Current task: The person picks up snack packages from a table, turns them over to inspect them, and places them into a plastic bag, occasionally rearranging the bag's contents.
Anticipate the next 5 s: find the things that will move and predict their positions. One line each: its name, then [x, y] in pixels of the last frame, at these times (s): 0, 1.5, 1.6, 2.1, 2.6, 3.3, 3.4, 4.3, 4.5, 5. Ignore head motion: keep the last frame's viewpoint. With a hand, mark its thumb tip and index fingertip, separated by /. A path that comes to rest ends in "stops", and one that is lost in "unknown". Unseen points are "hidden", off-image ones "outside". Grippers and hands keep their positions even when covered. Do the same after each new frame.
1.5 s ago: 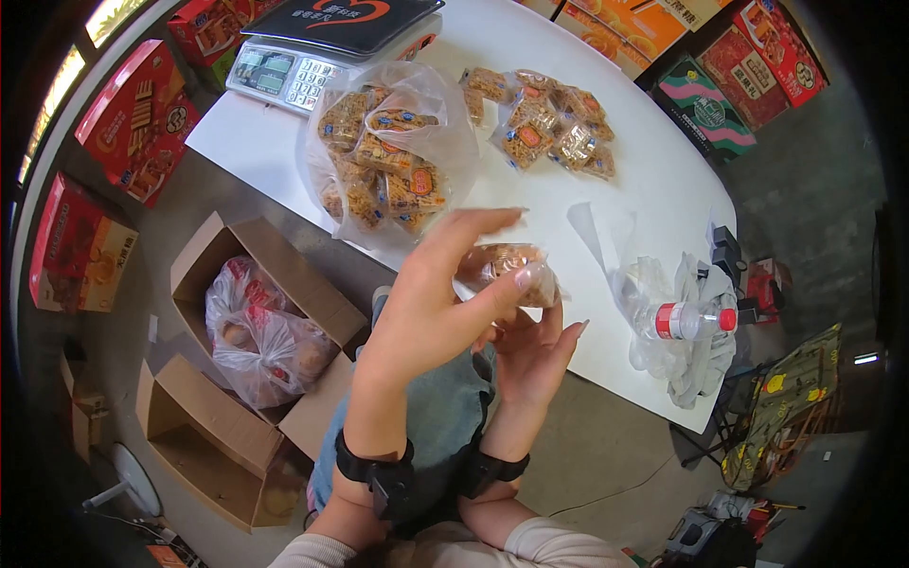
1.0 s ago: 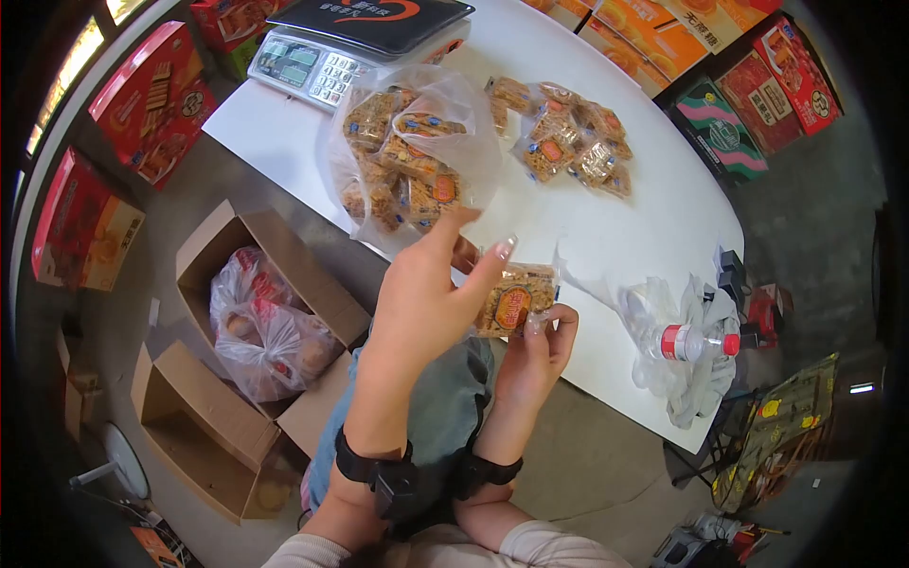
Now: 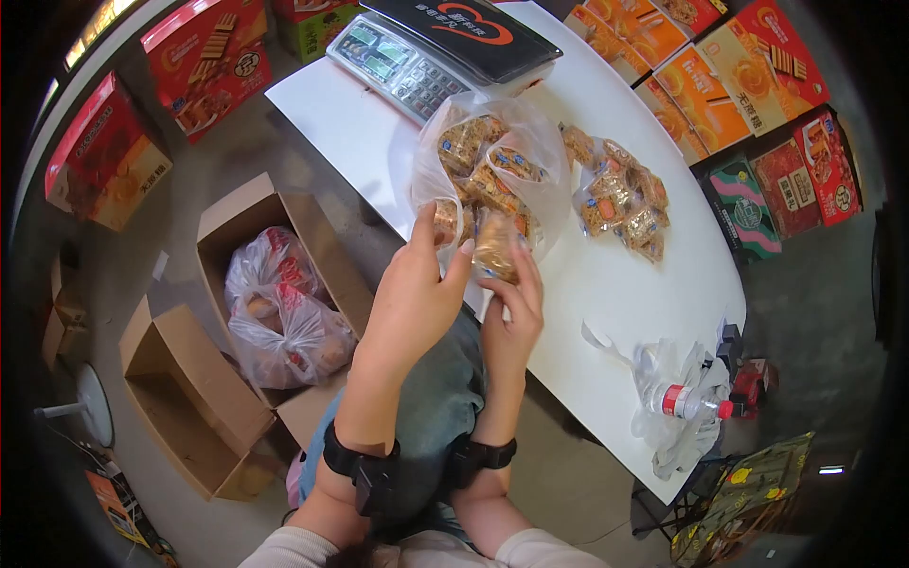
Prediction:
clear-wrapped snack package: [496, 247] [509, 217] stops
clear-wrapped snack package: [604, 204] [567, 243] [553, 265] [554, 312] [559, 337] [550, 374] [551, 369] [558, 343] [568, 341] [533, 380]
left hand: [462, 251]/[427, 205] [516, 310]/[494, 300] [513, 307]/[493, 298] [550, 320]/[498, 320] [551, 356]/[513, 320] [537, 324]/[516, 311] [534, 337]/[520, 320] [546, 313]/[539, 288] [552, 304]/[545, 280] [533, 274]/[528, 285]
right hand: [500, 293]/[487, 282] [553, 252]/[576, 225] [541, 275]/[564, 245] [597, 325]/[577, 295] [594, 352]/[568, 338] [580, 367]/[573, 352] [572, 365]/[572, 352] [591, 375]/[575, 324] [553, 379]/[562, 322] [574, 373]/[563, 338]

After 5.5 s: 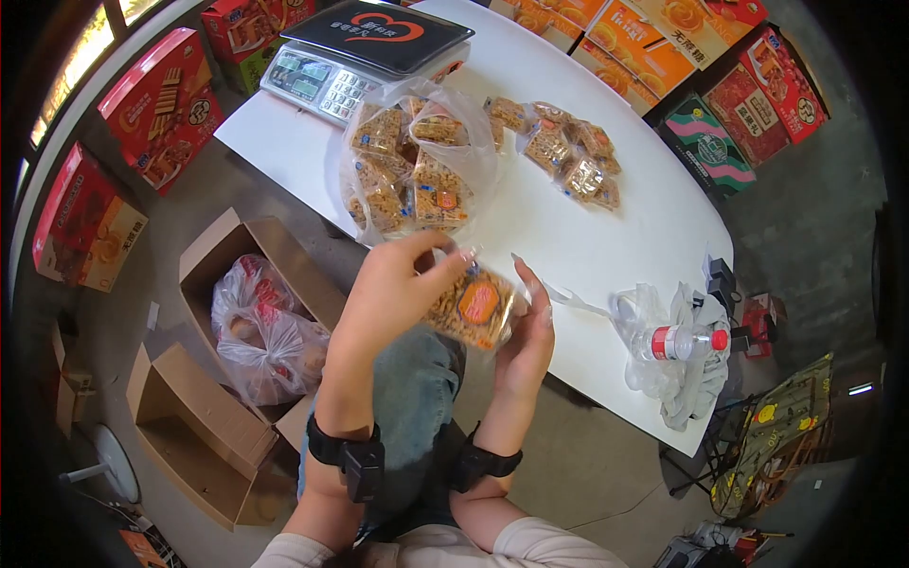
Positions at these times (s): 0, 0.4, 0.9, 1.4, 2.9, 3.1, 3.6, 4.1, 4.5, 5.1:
clear-wrapped snack package: [473, 304] [472, 277] [469, 220] [407, 151] [427, 167] stops
clear-wrapped snack package: [585, 179] [585, 179] [585, 179] [585, 179] [559, 211] [487, 257] [466, 300] [459, 293] [443, 298] [443, 313]
left hand: [465, 267]/[450, 258] [450, 237]/[429, 248] [371, 225]/[366, 220] [353, 202]/[364, 184] [395, 207]/[385, 200] [450, 259]/[421, 244] [445, 305]/[426, 278] [441, 272]/[420, 263] [452, 291]/[421, 264] [443, 280]/[420, 269]
right hand: [538, 300]/[517, 269] [487, 299]/[510, 263] [460, 245]/[488, 210] [383, 192]/[375, 157] [589, 209]/[573, 185] [517, 255]/[488, 217] [502, 276]/[454, 256] [499, 277]/[481, 258] [464, 305]/[480, 252] [460, 304]/[466, 282]

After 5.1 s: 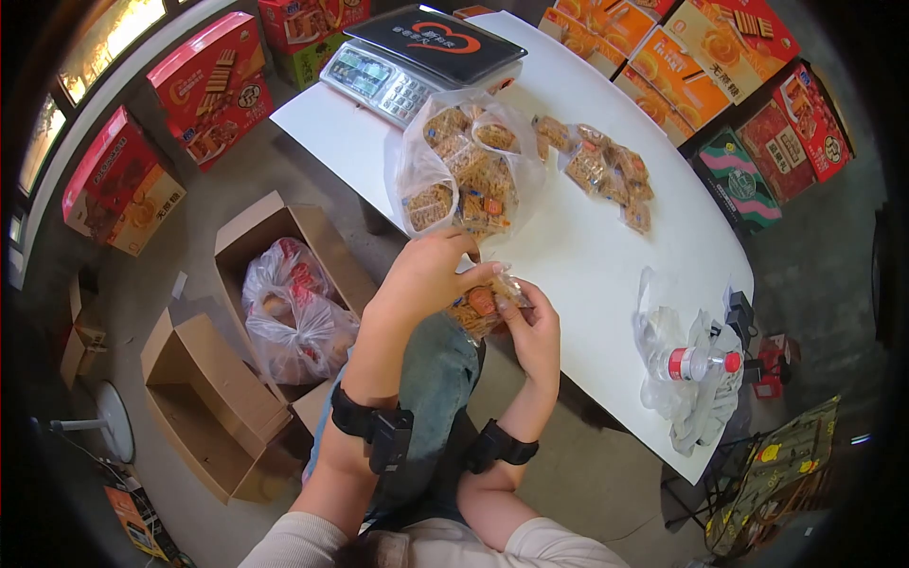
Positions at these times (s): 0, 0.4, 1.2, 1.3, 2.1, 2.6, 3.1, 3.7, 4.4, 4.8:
clear-wrapped snack package: [486, 304] [499, 271] [485, 303] [485, 302] [501, 309] [509, 296] [489, 306] [471, 313] [481, 308] [540, 269]
left hand: [491, 273]/[470, 262] [491, 249]/[478, 249] [492, 271]/[462, 271] [493, 271]/[463, 271] [512, 272]/[471, 277] [499, 250]/[477, 271] [510, 263]/[501, 265] [482, 237]/[469, 239] [461, 235]/[452, 232] [448, 234]/[451, 218]
right hand: [502, 298]/[508, 280] [533, 279]/[527, 265] [525, 275]/[510, 300] [521, 276]/[508, 298] [545, 285]/[524, 280] [548, 276]/[529, 271] [479, 277]/[473, 267] [508, 288]/[477, 268] [512, 301]/[497, 274] [565, 278]/[545, 254]

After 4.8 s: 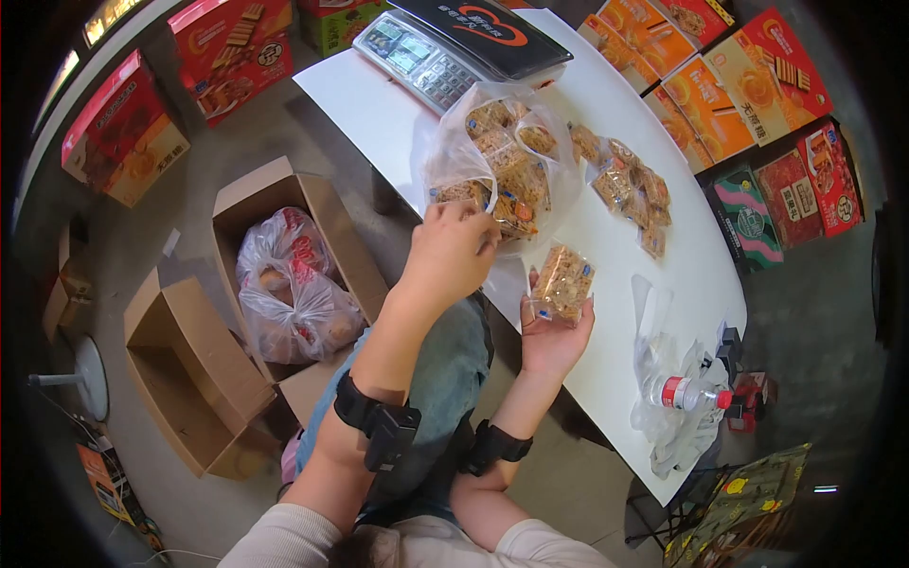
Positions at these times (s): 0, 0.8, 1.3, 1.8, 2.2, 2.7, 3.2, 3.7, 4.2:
clear-wrapped snack package: [562, 284] [491, 143] [500, 150] [497, 161] stops
clear-wrapped snack package: [614, 189] [614, 189] [614, 189] [614, 189] [606, 186] [563, 249] [538, 344] [549, 317] [528, 318]
left hand: [484, 238]/[489, 221] [450, 210]/[462, 200] [469, 213]/[493, 195] [468, 209]/[487, 194] [474, 206]/[479, 189] [456, 199]/[449, 170] [498, 209]/[502, 201] [577, 286]/[550, 267] [545, 289]/[511, 276]
right hand: [590, 300]/[572, 271] [478, 166]/[470, 135] [477, 161]/[467, 118] [602, 164]/[605, 148] [590, 192]/[614, 168] [551, 267]/[579, 229] [526, 362]/[540, 326] [573, 321]/[557, 293] [558, 317]/[538, 291]

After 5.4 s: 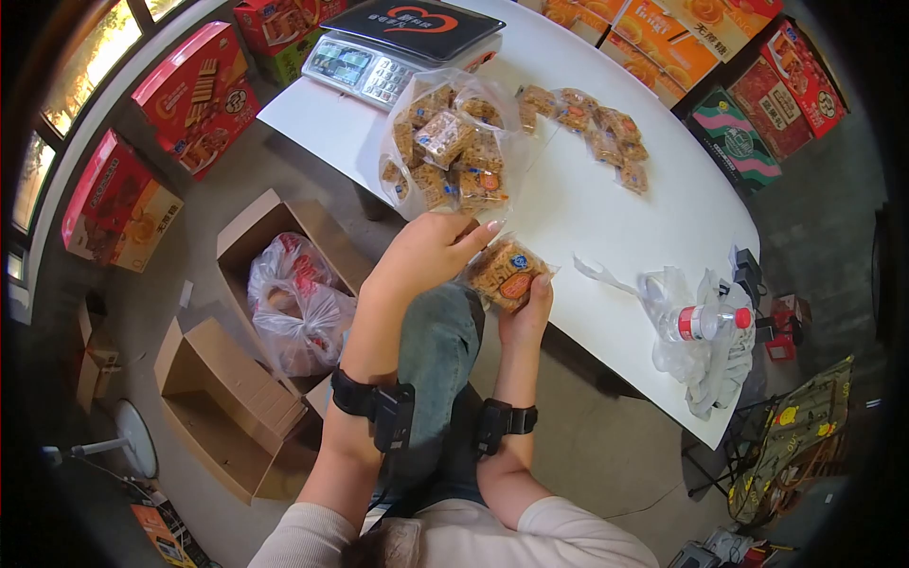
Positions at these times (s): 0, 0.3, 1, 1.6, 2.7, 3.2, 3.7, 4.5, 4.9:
clear-wrapped snack package: [508, 273] [507, 268] [499, 265] [487, 264] [504, 264] [502, 275] [504, 259] stops
left hand: [487, 226]/[465, 242] [493, 226]/[464, 269] [488, 220]/[466, 262] [495, 219]/[480, 243] [486, 228]/[477, 241] [482, 223]/[479, 232] [496, 248]/[474, 242] [497, 253]/[483, 228] [499, 254]/[485, 229]
right hand: [545, 278]/[522, 248] [542, 279]/[518, 246] [536, 273]/[507, 245] [515, 250]/[508, 238] [556, 262]/[504, 245] [554, 257]/[514, 246] [548, 257]/[517, 240] [520, 259]/[514, 246] [518, 259]/[517, 246]

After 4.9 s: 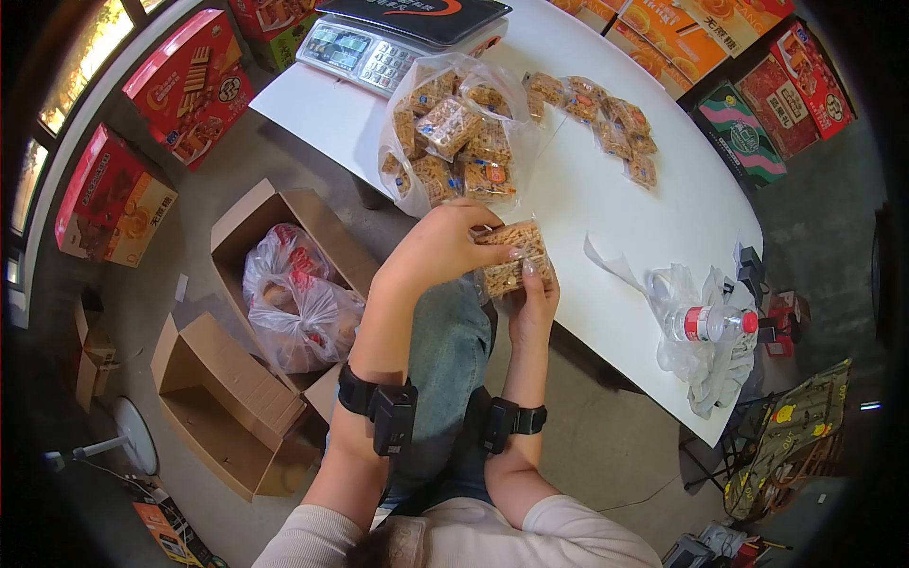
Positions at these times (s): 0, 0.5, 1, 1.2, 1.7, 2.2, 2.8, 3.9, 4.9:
left hand: [509, 256]/[493, 228] [510, 252]/[495, 224] [510, 252]/[493, 224] [509, 253]/[495, 224] [510, 252]/[497, 224] [505, 251]/[492, 225] [503, 250]/[484, 232] [498, 249]/[480, 238] [498, 251]/[478, 243]

